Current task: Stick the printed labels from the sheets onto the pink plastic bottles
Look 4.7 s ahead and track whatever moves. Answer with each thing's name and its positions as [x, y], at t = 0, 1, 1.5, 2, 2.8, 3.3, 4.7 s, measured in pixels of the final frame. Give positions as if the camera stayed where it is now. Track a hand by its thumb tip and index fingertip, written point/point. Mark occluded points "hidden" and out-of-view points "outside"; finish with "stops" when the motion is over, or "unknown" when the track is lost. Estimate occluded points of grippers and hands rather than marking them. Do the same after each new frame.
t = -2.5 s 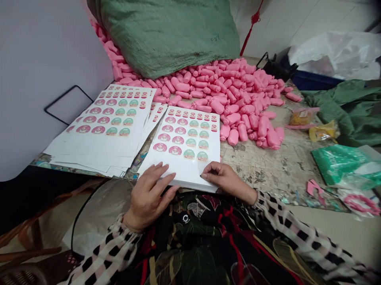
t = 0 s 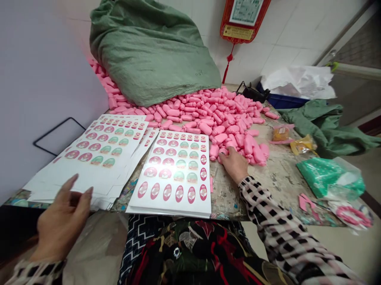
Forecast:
pink plastic bottle: [223, 153] [189, 184] [197, 161] [198, 160] [198, 160] [198, 161] [187, 162]
left hand: [99, 194]/[85, 176] [195, 171]/[196, 170] [200, 165]/[199, 163] [203, 166]/[202, 159] [204, 167]/[203, 156] [204, 168]/[203, 153] [181, 142]/[196, 148]
right hand: [221, 154]/[226, 150] [213, 168]/[209, 165] [212, 156]/[211, 158] [211, 157]/[210, 158] [211, 158]/[209, 159] [209, 155]/[209, 157] [208, 160]/[209, 161]

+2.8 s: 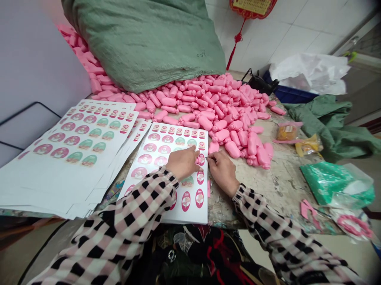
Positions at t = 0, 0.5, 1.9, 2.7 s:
pink plastic bottle: [196, 161] [195, 161] [183, 167] [187, 177]
oval pink label: [201, 160] [200, 160] [200, 170] [190, 179]
left hand: [202, 169]/[201, 155] [202, 170]/[201, 152] [176, 143]/[194, 149] [179, 152]/[201, 156]
right hand: [210, 159]/[208, 160] [208, 156]/[208, 157] [208, 166]/[209, 167] [197, 174]/[199, 174]

